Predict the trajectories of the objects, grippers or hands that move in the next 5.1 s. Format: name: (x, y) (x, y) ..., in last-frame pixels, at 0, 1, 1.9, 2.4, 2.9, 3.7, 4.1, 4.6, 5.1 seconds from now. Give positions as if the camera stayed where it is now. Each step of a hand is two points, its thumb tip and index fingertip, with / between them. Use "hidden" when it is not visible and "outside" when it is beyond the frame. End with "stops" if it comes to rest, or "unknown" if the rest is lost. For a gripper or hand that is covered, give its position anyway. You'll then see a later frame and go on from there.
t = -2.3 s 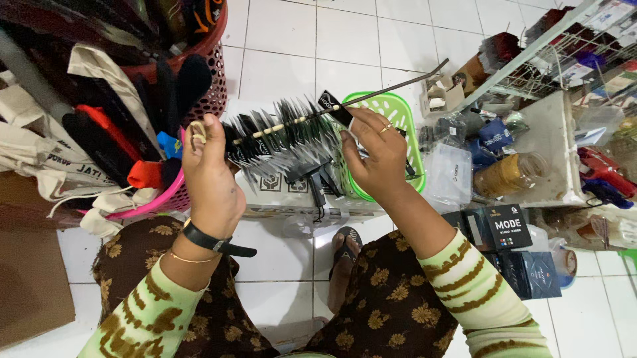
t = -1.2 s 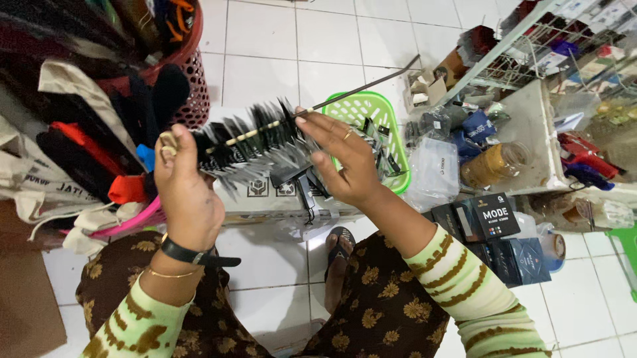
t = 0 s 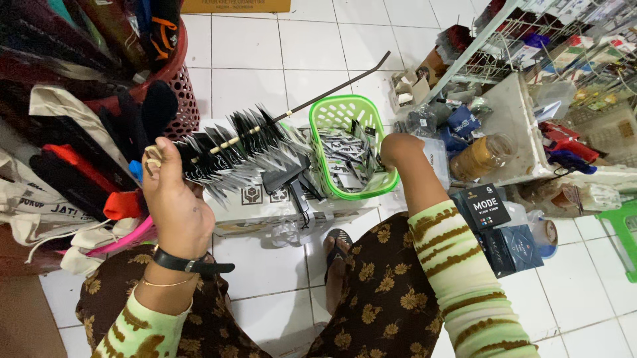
metal display hook loaded with packets: (241, 140) (242, 144) (242, 144) (244, 144) (246, 144) (247, 145) (244, 143) (253, 144) (258, 145)
small clear packet with black header: hidden hidden hidden hidden (362, 103) (377, 85) (358, 94) (304, 120) (297, 126)
left hand: (157, 145)/(164, 156) (159, 149)/(164, 159) (158, 147)/(165, 159) (164, 146)/(170, 155) (161, 150)/(167, 160) (169, 144)/(175, 155) (161, 147)/(166, 159) (175, 144)/(176, 150) (181, 145)/(182, 150)
right hand: (388, 168)/(393, 154) (343, 172)/(342, 161) (329, 176)/(328, 169) (327, 172)/(331, 159) (372, 100)/(369, 97) (387, 88)/(388, 73) (368, 97)/(370, 83) (315, 127)/(311, 119) (307, 134)/(303, 128)

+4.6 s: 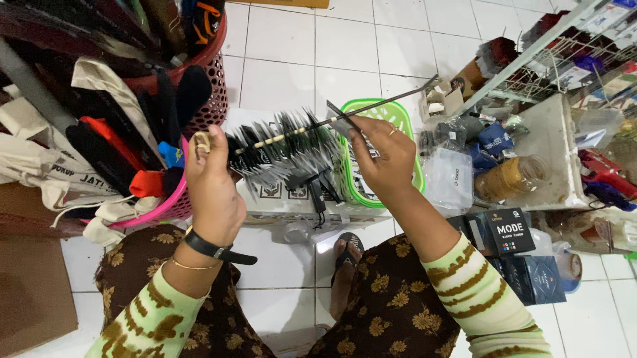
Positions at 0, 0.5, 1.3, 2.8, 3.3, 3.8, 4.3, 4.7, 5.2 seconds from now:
small clear packet with black header: hidden hidden hidden (417, 91) (425, 81) (424, 82) (422, 82) (381, 105) (333, 122)
left hand: (209, 130)/(209, 136) (215, 132)/(215, 138) (193, 129)/(196, 140) (198, 130)/(201, 138) (197, 133)/(201, 141) (193, 134)/(197, 142) (192, 134)/(196, 143) (197, 133)/(200, 142) (203, 129)/(206, 135)
right hand: (352, 129)/(349, 121) (343, 136)/(340, 129) (363, 176)/(370, 165) (413, 106)/(420, 91) (425, 95)/(428, 81) (430, 100)/(435, 86) (429, 101)/(435, 88) (387, 109)/(381, 98) (355, 131)/(341, 125)

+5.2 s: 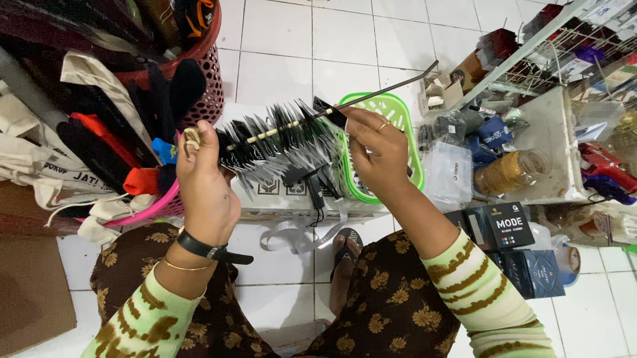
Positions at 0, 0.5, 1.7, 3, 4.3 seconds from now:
small clear packet with black header: hidden hidden hidden (417, 104) (430, 79)
right hand: (353, 126)/(339, 120) (345, 130)/(337, 120) (373, 116)/(348, 103) (413, 100)/(400, 94) (420, 88)/(417, 75)

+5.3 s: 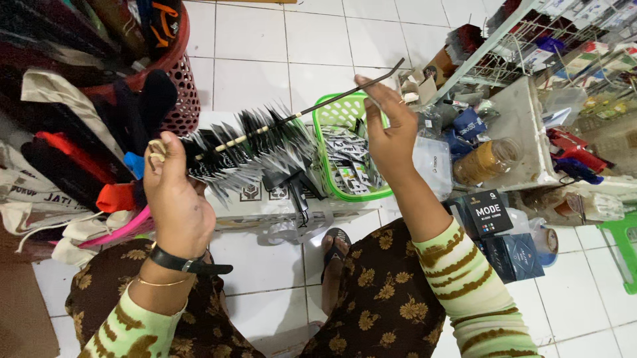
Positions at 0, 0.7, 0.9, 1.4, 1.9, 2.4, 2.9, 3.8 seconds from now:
small clear packet with black header: (371, 93) (304, 122) (304, 121) hidden hidden hidden hidden hidden
small clear packet with black header: hidden hidden hidden hidden hidden (352, 156) (363, 90) (395, 69)
right hand: (369, 96)/(357, 79) (313, 135)/(303, 126) (317, 154)/(301, 134) (338, 140)/(326, 109) (339, 173)/(352, 176) (361, 157)/(365, 155) (372, 103)/(375, 105) (412, 85)/(415, 72)

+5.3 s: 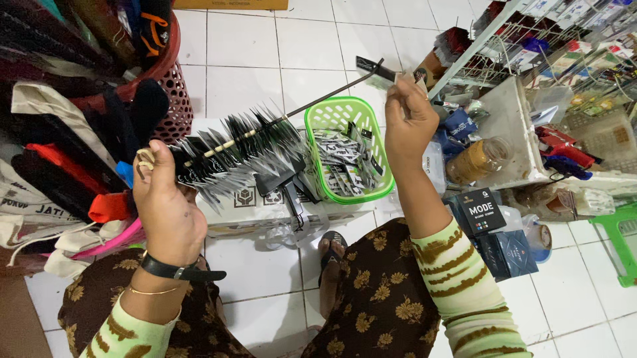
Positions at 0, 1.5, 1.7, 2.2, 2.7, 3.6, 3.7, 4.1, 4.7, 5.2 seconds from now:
small clear packet with black header: hidden hidden hidden hidden hidden (357, 170) (351, 155) (360, 103) (385, 91) (372, 93)
right hand: (393, 95)/(397, 80) (338, 128)/(334, 120) (342, 163)/(341, 152) (339, 178)/(344, 176) (351, 173)/(351, 171) (357, 155)/(363, 154) (357, 147)/(360, 143) (373, 99)/(372, 98) (399, 87)/(399, 79) (386, 93)/(389, 81)

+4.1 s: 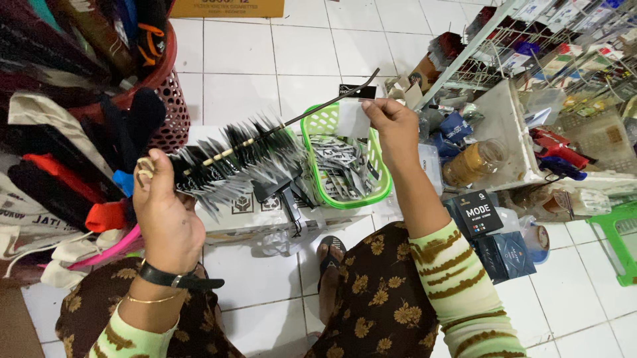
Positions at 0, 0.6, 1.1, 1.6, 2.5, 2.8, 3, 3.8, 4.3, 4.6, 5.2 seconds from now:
small clear packet with black header: (355, 109) (379, 97) (367, 99) (310, 128) hidden hidden hidden hidden hidden hidden hidden
small clear packet with black header: hidden hidden hidden hidden hidden hidden hidden (354, 155) (354, 122) (363, 114) (381, 94)
right hand: (368, 105)/(367, 104) (393, 94)/(393, 85) (380, 99)/(383, 87) (319, 135)/(319, 123) (329, 120)/(326, 127) (339, 166)/(341, 158) (337, 178)/(342, 173) (360, 151)/(356, 148) (346, 133)/(363, 117) (367, 111)/(368, 109) (389, 102)/(389, 97)

